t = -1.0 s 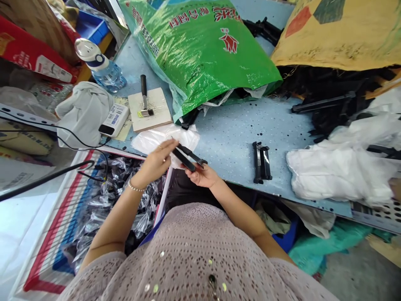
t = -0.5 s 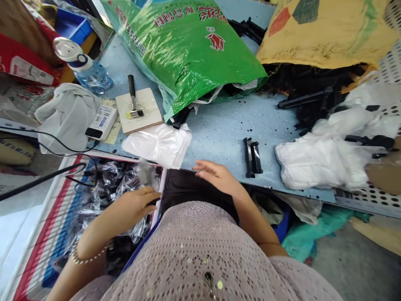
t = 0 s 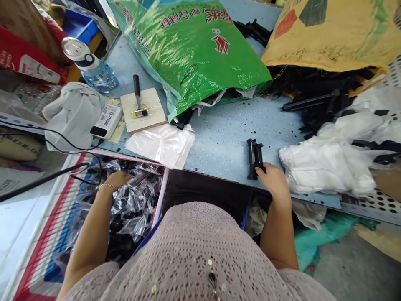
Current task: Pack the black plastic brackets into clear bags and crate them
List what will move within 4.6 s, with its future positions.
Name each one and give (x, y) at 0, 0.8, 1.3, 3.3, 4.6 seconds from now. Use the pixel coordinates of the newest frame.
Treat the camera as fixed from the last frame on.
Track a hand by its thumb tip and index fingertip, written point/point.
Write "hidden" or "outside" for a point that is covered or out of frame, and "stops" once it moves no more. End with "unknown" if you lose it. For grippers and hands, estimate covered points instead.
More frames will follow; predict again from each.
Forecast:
black plastic bracket pair: (255, 159) (182, 136) (184, 142) hidden hidden
clear plastic bag: hidden (173, 158) (166, 146) hidden hidden
left hand: (141, 169)/(134, 176) (175, 149)/(165, 146) (150, 141)/(160, 134) (163, 174)/(162, 176) (232, 152)/(231, 130)
right hand: (256, 168)/(257, 169) (182, 146)/(181, 147) (185, 154)/(183, 154) (202, 159)/(200, 157) (244, 140)/(233, 149)

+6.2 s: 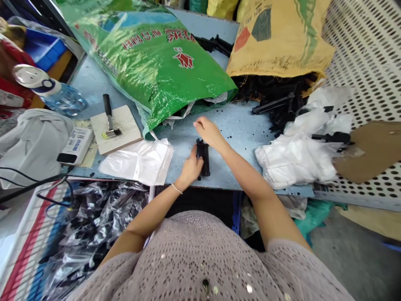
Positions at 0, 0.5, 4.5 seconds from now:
black plastic bracket pair: (203, 159) (214, 161) (214, 161)
left hand: (201, 157)/(195, 145) (196, 154)/(196, 146) (181, 141)/(178, 136)

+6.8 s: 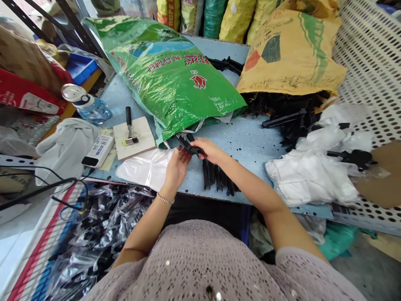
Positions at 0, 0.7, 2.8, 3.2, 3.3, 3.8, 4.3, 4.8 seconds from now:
black plastic bracket pair: (190, 148) (199, 166) (217, 165) stops
black plastic bracket pair: hidden hidden hidden hidden hidden (177, 139) (190, 163) (197, 164)
left hand: (180, 149)/(185, 147) (207, 166)/(194, 146) unknown
right hand: (189, 147)/(193, 152) (207, 150)/(207, 160) (207, 157)/(206, 169) (204, 155)/(204, 165) (194, 142)/(195, 148) (181, 141)/(186, 141) (201, 182)/(203, 181) (202, 161)/(203, 150)

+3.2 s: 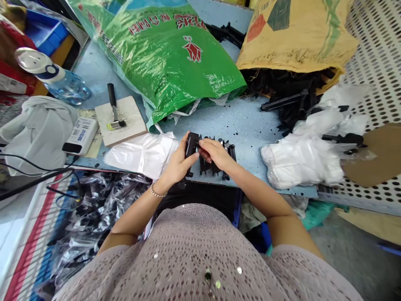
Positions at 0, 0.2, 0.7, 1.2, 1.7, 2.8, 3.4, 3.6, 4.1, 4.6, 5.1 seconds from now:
black plastic bracket pair: (191, 151) (188, 153) (201, 151) stops
black plastic bracket pair: hidden hidden (169, 122) (185, 148) (192, 149) (184, 154) (179, 152) (170, 146) (164, 145) (163, 147) (164, 148)
clear plastic bag: hidden hidden hidden hidden hidden hidden (161, 162) (158, 164) (157, 169) (150, 159) (150, 159)
right hand: (200, 139)/(200, 150) (189, 126)/(189, 132) (174, 124)/(180, 125) (197, 168)/(198, 167) (198, 145)/(199, 133) (215, 163)/(215, 150) (180, 168)/(178, 162) (174, 160)/(169, 157) (169, 159)/(165, 156) (166, 159)/(165, 158) (167, 159)/(166, 159)

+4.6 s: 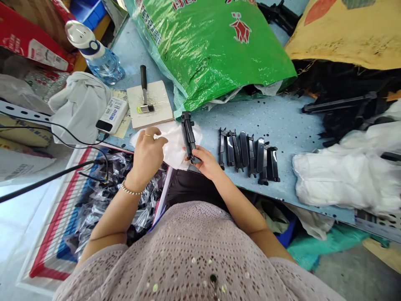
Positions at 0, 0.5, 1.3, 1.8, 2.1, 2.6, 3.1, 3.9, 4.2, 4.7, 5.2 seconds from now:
black plastic bracket pair: (240, 150) (240, 150) (240, 150) (240, 150) (240, 150) (240, 150) (240, 150) (240, 150) (240, 150) (240, 150) (226, 153)
black plastic bracket pair: (226, 148) (226, 148) (226, 148) (226, 148) (225, 148) (218, 146) (189, 135) (191, 159) (191, 158) (148, 185) hidden
black plastic bracket pair: (189, 138) (190, 140) (186, 160) (166, 181) hidden hidden hidden hidden hidden hidden hidden
clear plastic bag: (174, 148) (174, 148) (172, 152) (163, 176) hidden hidden hidden hidden hidden hidden hidden
clear plastic bag: hidden hidden hidden hidden hidden (178, 146) (178, 158) (172, 153) (179, 154) (146, 178) hidden
left hand: (160, 143)/(168, 144) (157, 144)/(167, 143) (166, 161)/(174, 136) (162, 196)/(173, 184) unknown
right hand: (192, 151)/(189, 150) (192, 151)/(190, 151) (197, 159)/(185, 170) (200, 181)/(194, 168) (229, 161)/(233, 155) (222, 161)/(221, 152) (190, 153)/(190, 148) (198, 171)/(190, 171) (194, 165)/(188, 168) (218, 166)/(205, 160) (230, 147)/(223, 144)

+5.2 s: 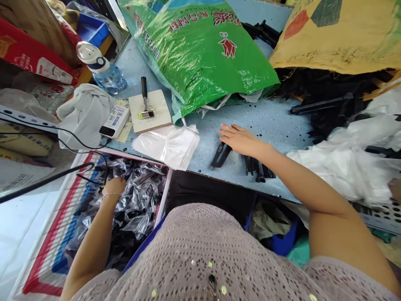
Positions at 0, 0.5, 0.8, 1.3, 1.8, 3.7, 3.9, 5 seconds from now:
black plastic bracket pair: (222, 153) (211, 138) (191, 133) (185, 136) (191, 138) hidden hidden hidden
black plastic bracket pair: (251, 165) (251, 165) (251, 165) (251, 165) (251, 165) (249, 157) (235, 159) (192, 143)
left hand: (136, 172)/(133, 172) (178, 146)/(175, 150) (176, 147)/(174, 148) (172, 145)/(172, 147) (162, 145)/(171, 137) unknown
right hand: (225, 147)/(219, 144) (209, 155)/(206, 150) (190, 148)/(185, 145) (187, 148)/(181, 147) (189, 159)/(186, 151) (252, 148)/(238, 144) (244, 154)/(234, 150) (194, 154)/(184, 156)

